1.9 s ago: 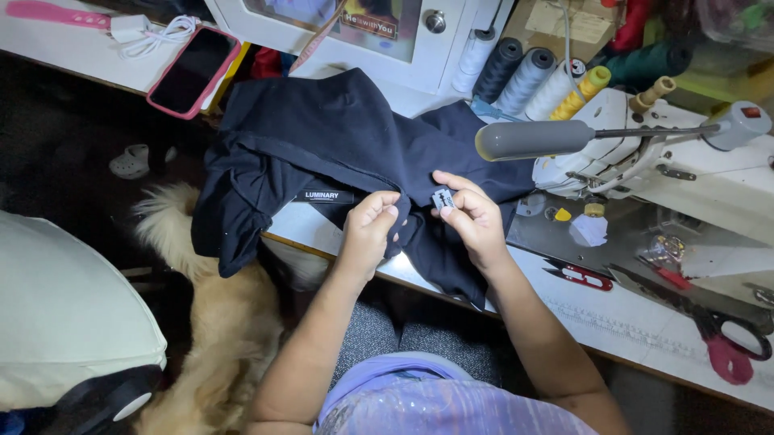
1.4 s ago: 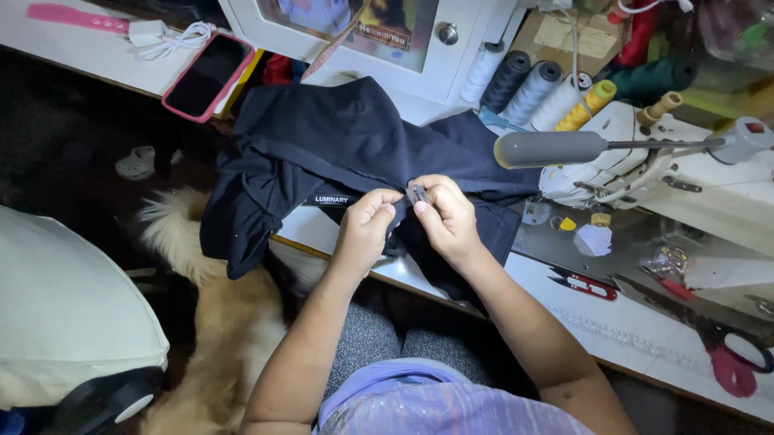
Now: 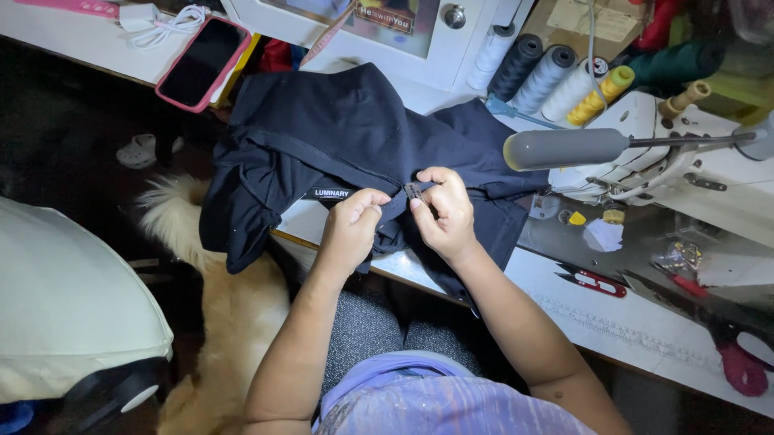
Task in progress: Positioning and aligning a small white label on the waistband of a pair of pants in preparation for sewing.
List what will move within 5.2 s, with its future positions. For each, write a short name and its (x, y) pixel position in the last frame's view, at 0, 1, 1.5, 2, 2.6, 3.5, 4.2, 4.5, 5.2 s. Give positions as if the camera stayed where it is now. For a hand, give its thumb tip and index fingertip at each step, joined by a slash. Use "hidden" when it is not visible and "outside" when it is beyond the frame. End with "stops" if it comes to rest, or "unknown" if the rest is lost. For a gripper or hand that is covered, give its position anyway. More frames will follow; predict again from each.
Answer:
small silver razor blade: (414, 192) (415, 199) (420, 184) (397, 180) (391, 183) (388, 184) (436, 210) (434, 208) (416, 200)
left hand: (374, 210)/(390, 202) (345, 213)/(357, 207) (380, 192)/(382, 185) (372, 190)/(378, 185) (371, 193)/(380, 191) (356, 198)/(364, 195) (370, 235)/(379, 236) (397, 218)/(397, 206) (392, 203)/(399, 202)
right hand: (415, 195)/(423, 208) (418, 204)/(426, 215) (422, 191)/(424, 200) (395, 184)/(399, 199) (391, 187)/(399, 201) (391, 189)/(398, 200) (435, 216)/(441, 233) (434, 216)/(437, 227) (417, 203)/(419, 218)

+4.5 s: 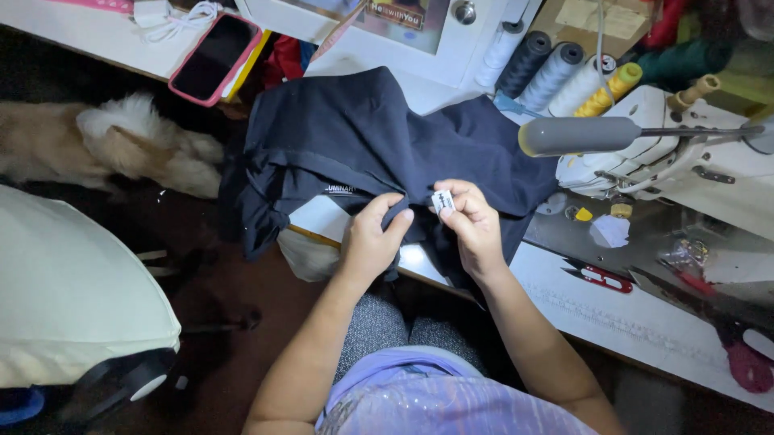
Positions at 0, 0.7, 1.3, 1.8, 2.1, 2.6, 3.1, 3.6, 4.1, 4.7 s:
dark navy pants: (389, 162) (396, 160) (398, 166) (397, 166) (398, 167) (398, 168) (402, 173) (397, 172) stops
small silver razor blade: (443, 202) (425, 193) (424, 202) (425, 209) (417, 205) (427, 212) (449, 220) (413, 206) (410, 201) (409, 199)
left hand: (407, 211)/(406, 200) (402, 196)/(408, 195) (404, 205)/(414, 210) (390, 213)/(399, 215) (390, 216)/(399, 218) (400, 209)/(394, 199) (426, 209)/(429, 207) (389, 211)/(398, 220) (387, 208)/(398, 217) (377, 215)/(386, 221)
right hand: (443, 209)/(446, 221) (426, 196)/(428, 211) (427, 204)/(432, 219) (428, 211)/(435, 223) (421, 210)/(427, 221) (429, 217)/(436, 229) (452, 229)/(440, 231) (417, 212)/(423, 221) (411, 205)/(417, 215) (412, 200)/(419, 210)

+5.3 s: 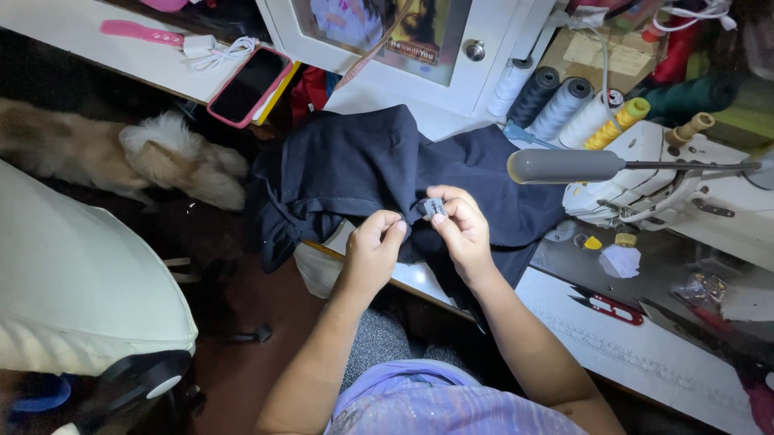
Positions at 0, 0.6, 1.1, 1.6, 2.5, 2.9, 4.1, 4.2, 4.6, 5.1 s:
small silver razor blade: (434, 209) (419, 226) (414, 226) (413, 226) (412, 224) (423, 220) (402, 220) stops
left hand: (401, 224)/(403, 224) (404, 230)/(405, 227) (398, 229)/(402, 229) (395, 232)/(397, 231) (387, 235)/(391, 236) (393, 232)/(393, 233) (384, 227)/(388, 224) (385, 226)/(388, 223) (380, 229)/(384, 226) (373, 230)/(379, 229)
right hand: (436, 214)/(436, 225) (421, 231)/(425, 237) (415, 229)/(421, 238) (416, 229)/(423, 237) (415, 226)/(421, 233) (426, 225)/(433, 234) (405, 224)/(412, 231) (405, 224)/(413, 230) (410, 221)/(417, 231) (411, 221)/(419, 230)

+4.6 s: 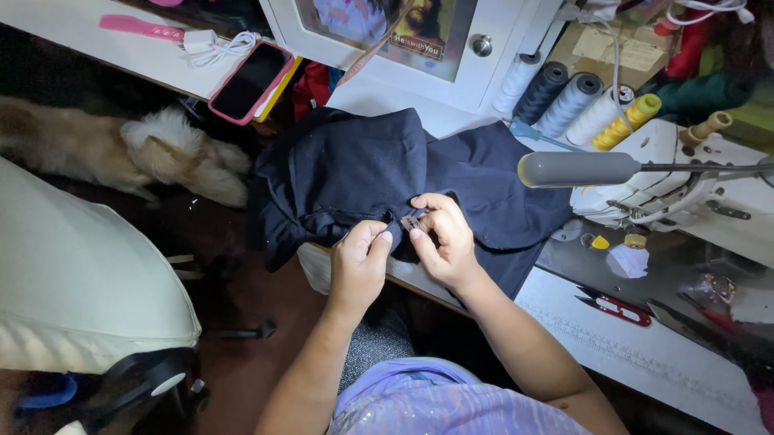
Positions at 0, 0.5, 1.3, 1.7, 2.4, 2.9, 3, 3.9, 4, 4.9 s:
small silver razor blade: (410, 224) (412, 222) (431, 214) (524, 235) (518, 232) (536, 244) (534, 244) (534, 243) (523, 246) (483, 217)
left hand: (384, 233)/(389, 230) (378, 234)/(384, 233) (377, 239)/(383, 235) (351, 216)/(324, 188) (393, 202)/(359, 181) (375, 181)/(372, 191) (390, 180)/(374, 172) (468, 232)/(469, 225) (464, 229)/(466, 222) (462, 210)/(465, 211)
right hand: (415, 226)/(422, 235) (417, 225)/(425, 234) (433, 219)/(440, 228) (546, 259)/(540, 259) (517, 234)/(519, 240) (536, 246)/(535, 251) (535, 245)/(534, 251) (531, 246)/(531, 249) (522, 250)/(522, 245) (479, 219)/(486, 234)

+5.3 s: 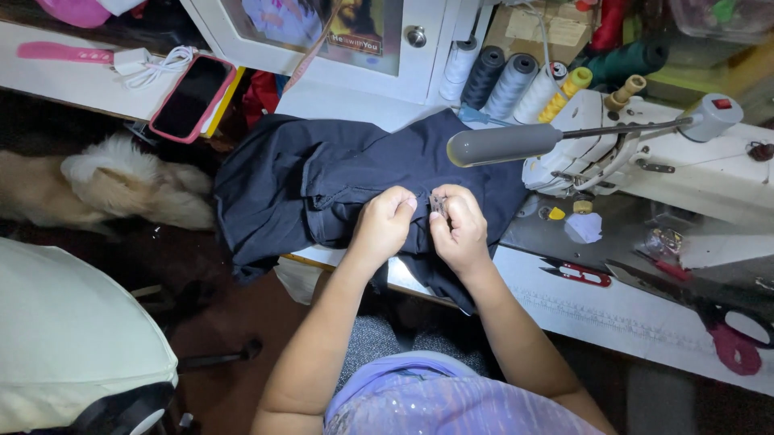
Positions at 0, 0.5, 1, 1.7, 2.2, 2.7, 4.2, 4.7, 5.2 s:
small silver razor blade: (437, 204) (430, 205) (431, 204) (428, 202) (433, 207) (424, 206) (415, 204) (421, 212) (413, 211)
left hand: (411, 203)/(417, 204) (410, 205)/(415, 207) (403, 207)/(408, 210) (395, 209)/(401, 211) (402, 212)/(399, 212) (405, 210)/(409, 206) (382, 215)/(391, 213) (381, 216)/(388, 215) (398, 211)/(401, 206)
right hand: (434, 207)/(443, 223) (430, 208)/(439, 224) (432, 209)/(440, 223) (428, 207)/(439, 219) (430, 212)/(442, 224) (419, 211)/(425, 225) (414, 208)/(425, 220) (417, 217)/(430, 227) (410, 216)/(416, 230)

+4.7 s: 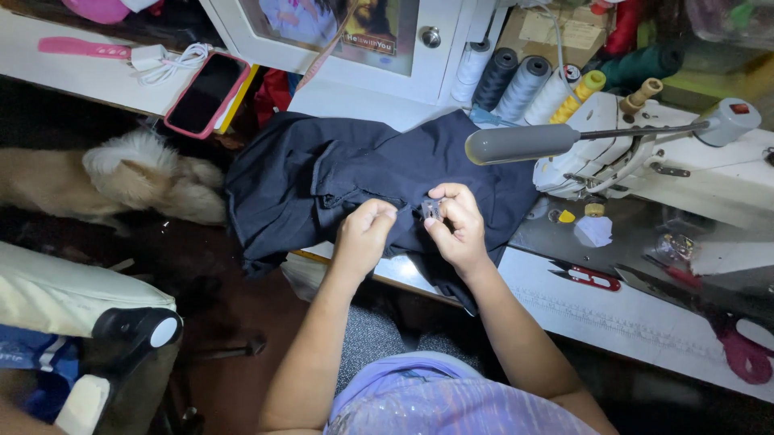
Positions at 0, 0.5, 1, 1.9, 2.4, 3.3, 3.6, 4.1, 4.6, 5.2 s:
small silver razor blade: (432, 210) (424, 209) (417, 202) (412, 200) (421, 197) (440, 189) (409, 197) stops
left hand: (392, 213)/(398, 213) (409, 209)/(411, 204) (394, 206)/(401, 203) (387, 208)/(394, 207) (378, 211)/(384, 211) (387, 208)/(390, 202) (390, 203)/(393, 197) (386, 205)/(391, 200) (386, 206)/(392, 200) (377, 207)/(383, 202)
right hand: (427, 215)/(440, 226) (421, 213)/(427, 228) (414, 204)/(424, 220) (412, 206)/(424, 217) (417, 206)/(425, 216) (439, 195)/(432, 199) (409, 203)/(408, 215) (408, 202)/(415, 216) stops

